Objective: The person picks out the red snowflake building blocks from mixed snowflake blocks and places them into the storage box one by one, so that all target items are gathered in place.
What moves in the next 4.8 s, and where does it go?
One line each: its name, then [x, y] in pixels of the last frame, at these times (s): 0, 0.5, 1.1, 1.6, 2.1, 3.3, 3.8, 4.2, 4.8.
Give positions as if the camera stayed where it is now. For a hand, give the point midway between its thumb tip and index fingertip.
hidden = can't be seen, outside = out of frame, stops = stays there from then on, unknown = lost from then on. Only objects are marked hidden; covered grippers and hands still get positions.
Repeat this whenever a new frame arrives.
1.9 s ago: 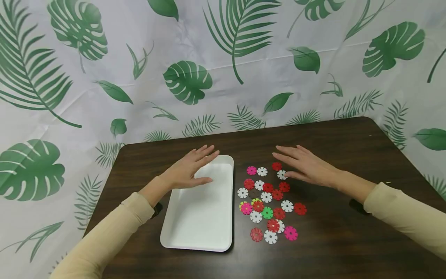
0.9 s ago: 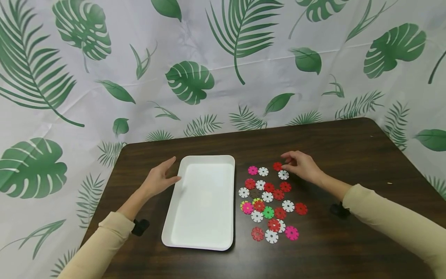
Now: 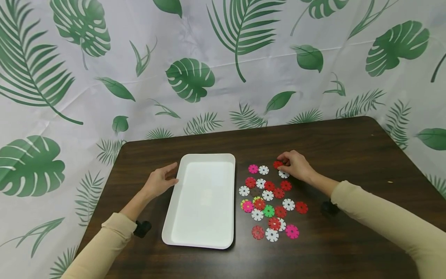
red snowflake block: [277, 164] [278, 165] [279, 164] [278, 165] [275, 162] [210, 164] [196, 165] [194, 168] [193, 170]
right hand: [280, 164] [280, 165] [281, 164] [282, 162] [278, 160] [214, 161] [200, 163] [198, 165] [196, 168]

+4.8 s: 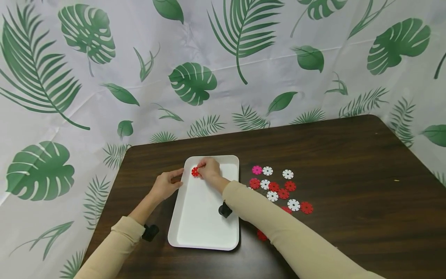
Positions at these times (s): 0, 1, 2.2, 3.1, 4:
right hand: [200, 170] [201, 169] [200, 169] [222, 154] [278, 160]

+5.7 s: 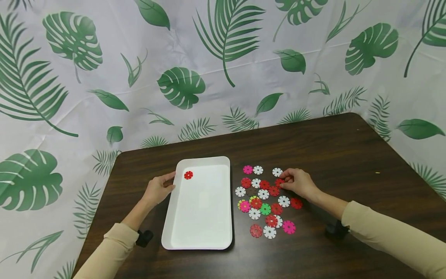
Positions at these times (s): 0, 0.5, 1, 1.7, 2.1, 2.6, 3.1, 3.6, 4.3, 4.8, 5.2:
red snowflake block: [279, 183] [279, 183] [279, 183] [279, 182] [279, 182] [278, 178] [258, 169] [225, 168] [192, 174] [186, 180] [186, 184]
right hand: [282, 182] [282, 182] [282, 183] [283, 182] [284, 180] [283, 175] [262, 167] [229, 166] [196, 172] [189, 178] [189, 182]

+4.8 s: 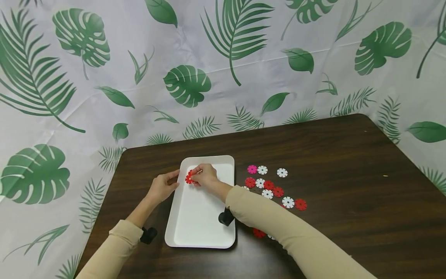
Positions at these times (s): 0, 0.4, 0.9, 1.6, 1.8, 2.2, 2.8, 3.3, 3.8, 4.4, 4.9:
right hand: [193, 177] [193, 180] [193, 181] [193, 180] [192, 180] [194, 179] [195, 171] [207, 166] [228, 167] [262, 170] [288, 179]

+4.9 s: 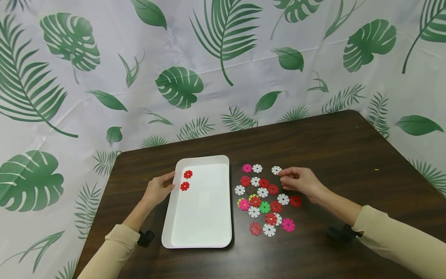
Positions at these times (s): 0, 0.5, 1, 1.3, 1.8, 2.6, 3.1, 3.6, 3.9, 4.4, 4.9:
red snowflake block: [295, 201] [295, 201] [295, 201] [295, 201] [295, 200] [296, 200] [298, 198] [297, 197] [286, 190] [246, 181] [207, 179]
right hand: [282, 177] [294, 185] [296, 192] [295, 197] [295, 200] [296, 201] [296, 199] [296, 195] [285, 187] [248, 178] [208, 177]

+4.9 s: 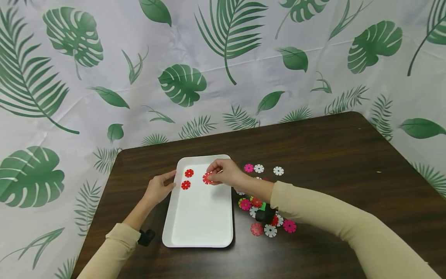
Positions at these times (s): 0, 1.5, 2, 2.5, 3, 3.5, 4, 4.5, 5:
red snowflake block: [208, 178] [188, 189] [185, 194] [182, 198] stops
right hand: [210, 176] [190, 186] [187, 190] [186, 191] [186, 191] [186, 190] [192, 183] [211, 172] [239, 167]

